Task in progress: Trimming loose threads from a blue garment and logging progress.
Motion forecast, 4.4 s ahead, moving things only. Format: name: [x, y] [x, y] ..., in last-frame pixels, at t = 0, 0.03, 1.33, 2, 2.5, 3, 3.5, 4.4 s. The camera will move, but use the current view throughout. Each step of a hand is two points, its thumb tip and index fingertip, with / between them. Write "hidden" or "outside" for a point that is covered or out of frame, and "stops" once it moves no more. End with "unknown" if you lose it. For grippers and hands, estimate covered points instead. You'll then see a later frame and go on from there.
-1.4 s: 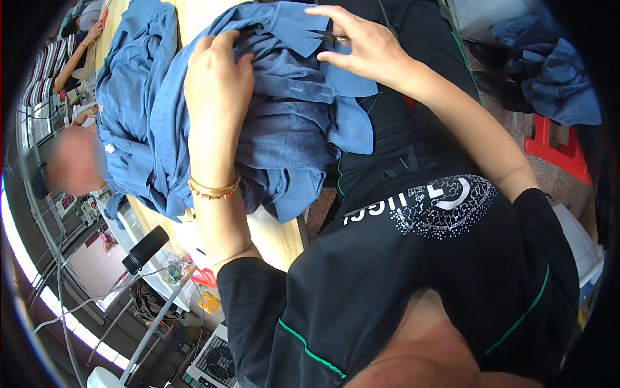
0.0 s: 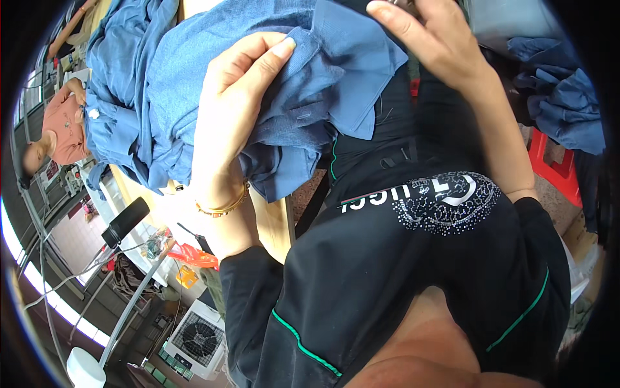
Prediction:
black thread snips: [399, 4] [393, 10] [324, 44] [286, 77] [328, 79] [356, 82] [375, 85] [474, 94]
blue shirt: [266, 63] [266, 64] [254, 88] [253, 101] [247, 74] [143, 70] [136, 68] [136, 68]
blue shirt: hidden hidden hidden hidden [245, 137] [245, 137] [266, 70] [272, 81]
left hand: [288, 43]/[305, 48] [286, 43]/[303, 48] [243, 89]/[242, 46] [259, 88]/[246, 40] [164, 81]/[176, 58] outside [259, 103]/[260, 95] [81, 176]/[100, 156]
right hand: [380, 8]/outside [372, 18]/outside [333, 60]/[315, 34] [301, 75]/[286, 59] outside [387, 5]/outside [369, 94]/[371, 85] [451, 152]/[458, 122]

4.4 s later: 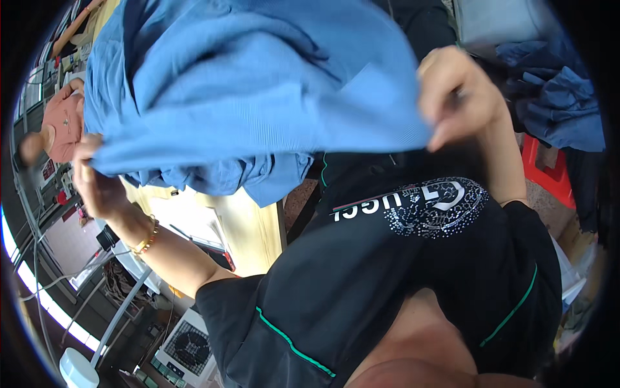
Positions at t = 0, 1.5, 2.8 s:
black thread snips: [455, 97] [428, 32] [285, 49]
blue shirt: [266, 87] [279, 79] [266, 96]
left hand: [82, 167]/[101, 150] [287, 69]/[255, 33] [243, 60]/[259, 48]
right hand: [433, 152]/[440, 124] [390, 40]/[379, 39] [293, 49]/[272, 29]

